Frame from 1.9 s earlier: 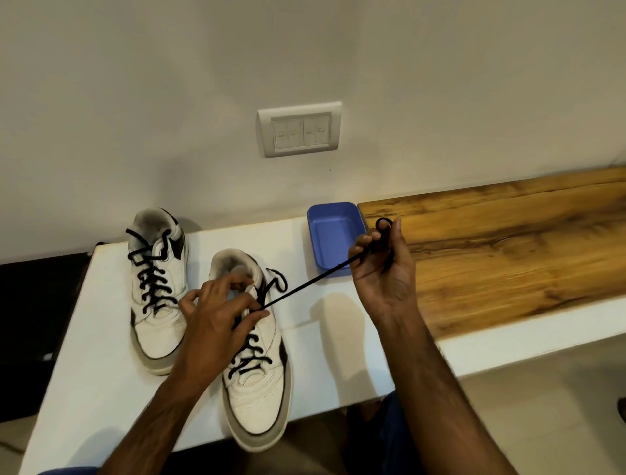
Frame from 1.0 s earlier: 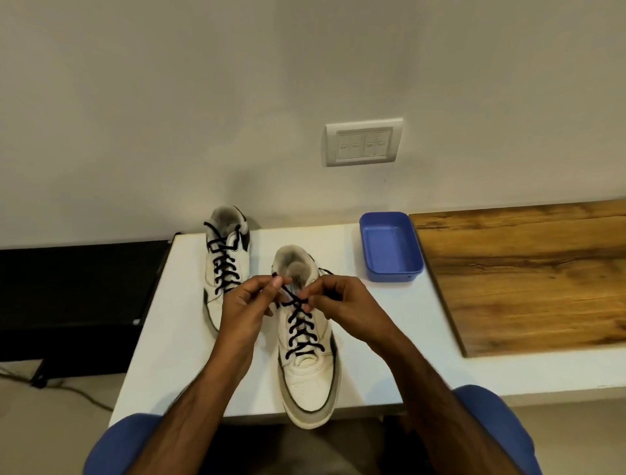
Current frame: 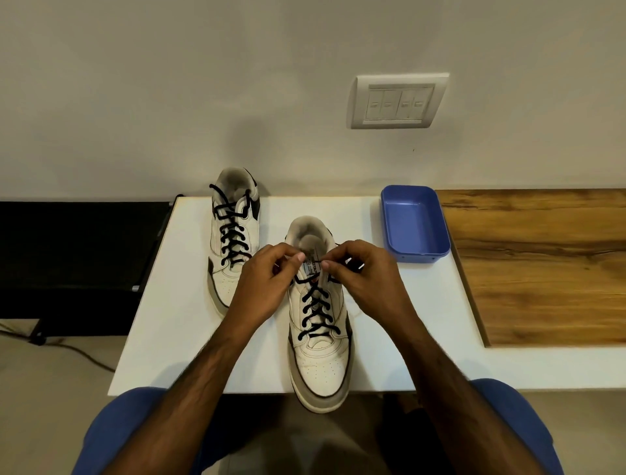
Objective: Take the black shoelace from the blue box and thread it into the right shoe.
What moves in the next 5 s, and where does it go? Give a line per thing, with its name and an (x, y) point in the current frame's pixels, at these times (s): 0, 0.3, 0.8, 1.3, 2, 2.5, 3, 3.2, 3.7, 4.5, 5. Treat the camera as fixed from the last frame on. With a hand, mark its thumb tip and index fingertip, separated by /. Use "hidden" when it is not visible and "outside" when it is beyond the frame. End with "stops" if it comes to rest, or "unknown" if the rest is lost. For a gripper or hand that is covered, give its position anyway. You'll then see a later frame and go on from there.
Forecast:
left hand: (299, 254)/(305, 257) (289, 259)/(303, 257) (292, 275)/(296, 254) (295, 279)/(286, 271) (294, 280)/(284, 273) (274, 270)/(278, 275) (291, 278)/(281, 282) (275, 258)/(271, 277) (292, 279)/(285, 282) (266, 247)/(273, 255) (272, 245)/(272, 256)
right hand: (323, 263)/(323, 262) (308, 268)/(307, 265) (307, 271)/(302, 267) (310, 271)/(302, 265) (310, 269)/(300, 257) (304, 271)/(292, 255) (311, 282)/(294, 256) (305, 285)/(295, 257) (309, 285)/(296, 255) (343, 273)/(340, 256) (344, 268)/(338, 267)

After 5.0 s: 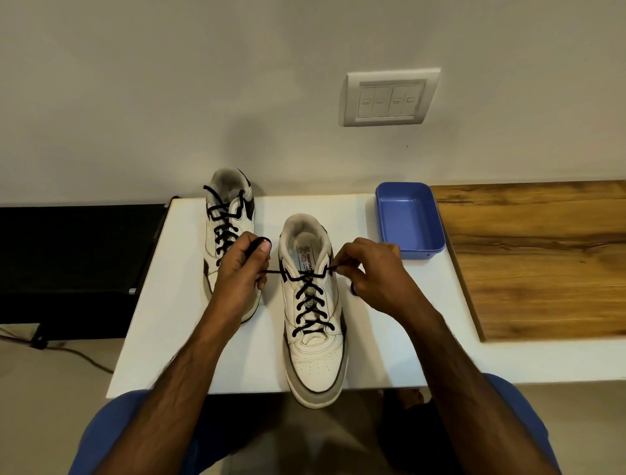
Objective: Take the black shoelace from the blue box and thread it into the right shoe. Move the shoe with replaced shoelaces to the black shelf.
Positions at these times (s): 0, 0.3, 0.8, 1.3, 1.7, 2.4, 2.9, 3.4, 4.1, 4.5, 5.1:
white sneaker with black trim: (311, 313) (311, 313) (311, 313) (311, 313) (311, 313) (311, 313) (311, 313) (312, 316) (294, 327) (224, 303) (206, 284)
white sneaker with black trim: (228, 230) (228, 230) (228, 230) (228, 230) (228, 230) (228, 230) (228, 230) (228, 230) (224, 243) (255, 233) (290, 278)
black shoelace: (309, 289) (310, 289) (306, 290) (303, 279) (305, 274) (308, 288) (309, 284) (308, 285) (292, 320) (253, 298) (179, 258)
left hand: (265, 245)/(266, 256) (267, 245)/(265, 261) (277, 197)/(273, 209) (280, 144)/(272, 127) (300, 200)/(307, 212) (294, 219)/(298, 221) (300, 240)/(289, 243) (294, 231)/(300, 227) (327, 269)/(313, 249) (237, 302)/(261, 289) (252, 288)/(235, 293)
right hand: (338, 267)/(333, 265) (354, 255)/(353, 272) (317, 218)/(294, 197) (301, 163)/(288, 174) (339, 118)/(325, 116) (300, 232)/(295, 247) (309, 230)/(314, 224) (343, 236)/(313, 249) (252, 208)/(228, 206) (292, 228)/(282, 213) (353, 264)/(343, 262)

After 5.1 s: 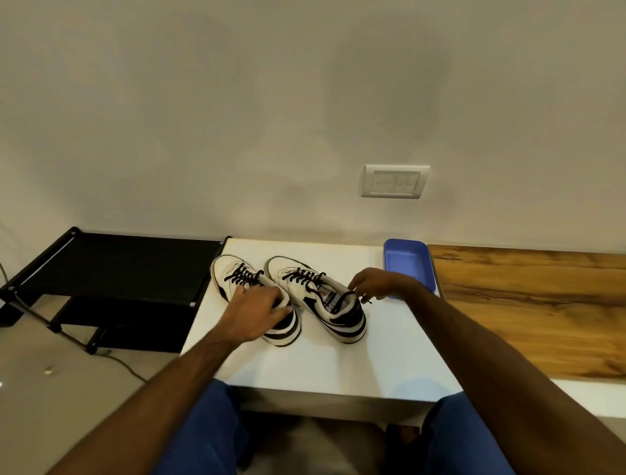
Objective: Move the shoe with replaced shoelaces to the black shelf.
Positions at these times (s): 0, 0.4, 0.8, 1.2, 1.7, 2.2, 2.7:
white sneaker with black trim: (256, 299) (259, 299) (248, 300) (169, 300) (20, 400) (106, 340) (139, 327)
white sneaker with black trim: (318, 297) (317, 299) (308, 299) (189, 299) (27, 396) (106, 332) (144, 321)
black shoelace: (244, 277) (247, 277) (243, 278) (167, 275) (15, 373) (108, 320) (138, 311)
left hand: (289, 304)/(276, 307) (286, 311)/(279, 305) (268, 337)/(262, 313) (177, 334)/(179, 305) (27, 430)/(36, 396) (100, 365)/(109, 343) (135, 342)/(144, 325)
right hand: (362, 295)/(354, 294) (333, 299)/(329, 301) (351, 327)/(334, 314) (236, 323)/(233, 302) (53, 422)/(67, 390) (125, 356)/(132, 341) (157, 333)/(156, 329)

